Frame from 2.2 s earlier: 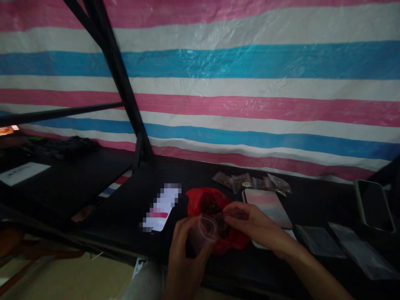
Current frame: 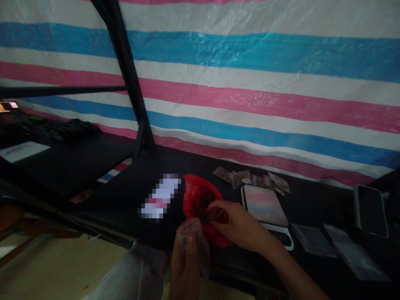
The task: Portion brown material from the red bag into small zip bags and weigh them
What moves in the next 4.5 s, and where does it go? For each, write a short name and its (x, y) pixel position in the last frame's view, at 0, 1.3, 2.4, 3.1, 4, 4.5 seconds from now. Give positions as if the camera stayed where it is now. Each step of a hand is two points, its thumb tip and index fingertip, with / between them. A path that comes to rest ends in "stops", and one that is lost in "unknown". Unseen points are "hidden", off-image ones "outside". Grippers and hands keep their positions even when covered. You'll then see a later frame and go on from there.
small clear zip bag: (193, 242) (203, 229) (212, 200) (191, 216) (185, 216) (192, 213)
red plastic bag of brown material: (205, 208) (212, 201) (211, 208) (211, 210) (212, 217) (211, 217)
left hand: (190, 231)/(193, 224) (204, 222)/(201, 214) (218, 207)/(214, 191) (197, 207)/(195, 207) (187, 200)/(190, 204) unknown
right hand: (213, 224)/(204, 215) (213, 208)/(212, 197) (217, 201)/(212, 183) (221, 198)/(218, 194) (217, 212)/(208, 202) (212, 220)/(201, 209)

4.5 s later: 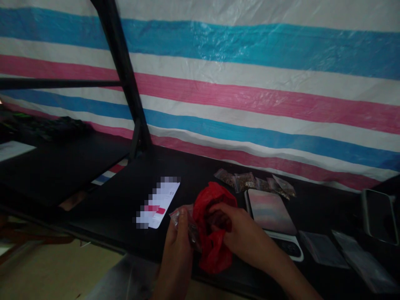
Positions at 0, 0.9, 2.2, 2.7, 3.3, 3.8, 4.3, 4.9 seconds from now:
small clear zip bag: (194, 223) (209, 217) (195, 200) (188, 224) (191, 226) (191, 217) (193, 218) (189, 213)
red plastic bag of brown material: (214, 227) (217, 221) (217, 204) (214, 208) (217, 215) (223, 216) (225, 216) (231, 213)
right hand: (216, 230)/(204, 217) (221, 213)/(215, 196) (229, 207)/(219, 197) (216, 227)/(204, 220) (216, 215)/(207, 205) (224, 219)/(214, 215) (222, 219)/(214, 211) (237, 197)/(232, 197)

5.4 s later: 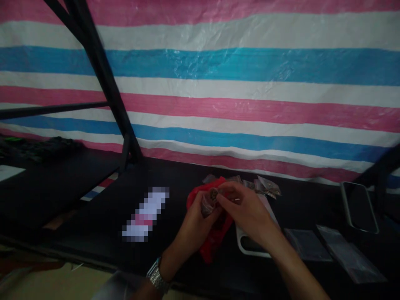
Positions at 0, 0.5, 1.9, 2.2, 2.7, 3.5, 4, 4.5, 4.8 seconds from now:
small clear zip bag: (209, 203) (201, 206) (200, 257) (193, 254) (202, 226) (195, 232) (206, 225) (221, 198) (206, 212)
red plastic bag of brown material: (211, 217) (211, 217) (211, 217) (211, 217) (211, 217) (211, 217) (211, 217) (207, 218) (198, 219)
left hand: (220, 206)/(217, 196) (211, 209)/(208, 198) (212, 246)/(205, 250) (203, 240)/(198, 240) (212, 226)/(206, 219) (200, 234)/(191, 221) (196, 219)/(202, 207) (190, 218)/(197, 215) (193, 219)/(192, 208)
right hand: (220, 196)/(215, 190) (210, 204)/(199, 193) (216, 233)/(205, 226) (212, 219)/(207, 215) (211, 225)/(202, 213) (209, 218)/(205, 216) (210, 213)/(209, 216) (224, 189)/(224, 192) (209, 202)/(205, 202)

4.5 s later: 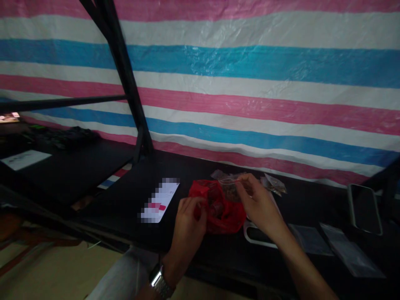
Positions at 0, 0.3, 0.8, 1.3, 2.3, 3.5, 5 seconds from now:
small clear zip bag: (231, 189) (215, 202) (220, 200) (214, 201) (215, 201) (227, 199) (221, 203)
red plastic bag of brown material: (217, 207) (208, 208) (207, 208) (207, 207) (208, 208) (212, 207) (212, 207)
left hand: (201, 206)/(207, 204) (203, 207)/(202, 198) (190, 209)/(190, 199) (192, 212)/(193, 204) (191, 211)/(191, 205) (221, 189)/(228, 188) (217, 194)/(220, 195)
right hand: (235, 182)/(234, 184) (218, 193)/(214, 194) (217, 202)/(214, 194) (216, 204)/(209, 194) (216, 201)/(209, 182) (235, 194)/(233, 192) (223, 194)/(221, 195)

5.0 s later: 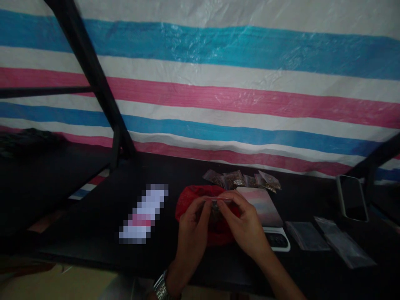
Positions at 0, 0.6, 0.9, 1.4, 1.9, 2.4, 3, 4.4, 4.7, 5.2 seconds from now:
small clear zip bag: (216, 209) (217, 210) (218, 213) (213, 213) (215, 213) (240, 201) (261, 207) (256, 190) (223, 196) (220, 202)
left hand: (211, 201)/(214, 201) (212, 203)/(216, 202) (214, 204)/(217, 204) (205, 198)/(214, 201) (209, 200)/(211, 201) (199, 199)/(208, 190) (195, 202)/(208, 203) (230, 220)/(239, 224) (223, 204)/(225, 206) (221, 206)/(224, 215)
right hand: (218, 200)/(216, 201) (216, 201)/(216, 203) (216, 202)/(216, 203) (217, 200)/(214, 205) (219, 202)/(209, 203) (249, 187)/(241, 189) (293, 189)/(285, 187) (267, 191)/(265, 193) (230, 215)/(225, 217) (228, 209)/(225, 202)

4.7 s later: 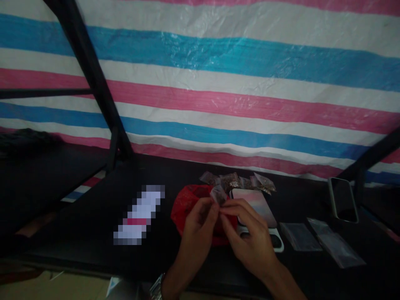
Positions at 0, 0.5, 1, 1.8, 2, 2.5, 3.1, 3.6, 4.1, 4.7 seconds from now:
small clear zip bag: (219, 197) (216, 203) (223, 216) (208, 210) (209, 209) (211, 204) (206, 208) (208, 206) (214, 211) (217, 212)
left hand: (218, 205)/(220, 207) (217, 206)/(219, 215) (212, 222)/(217, 231) (202, 224)/(204, 220) (190, 221)/(192, 209) (185, 224)/(192, 211) (187, 222)/(192, 227) (192, 211)/(197, 206) (200, 206)/(205, 204) (207, 204)/(209, 203)
right hand: (224, 215)/(219, 217) (223, 209)/(220, 202) (233, 207)/(236, 211) (205, 217)/(205, 199) (207, 215)/(206, 199) (211, 211)/(207, 189) (207, 214)/(201, 194) (207, 215)/(209, 195) (220, 203)/(219, 205) (221, 201)/(222, 204)

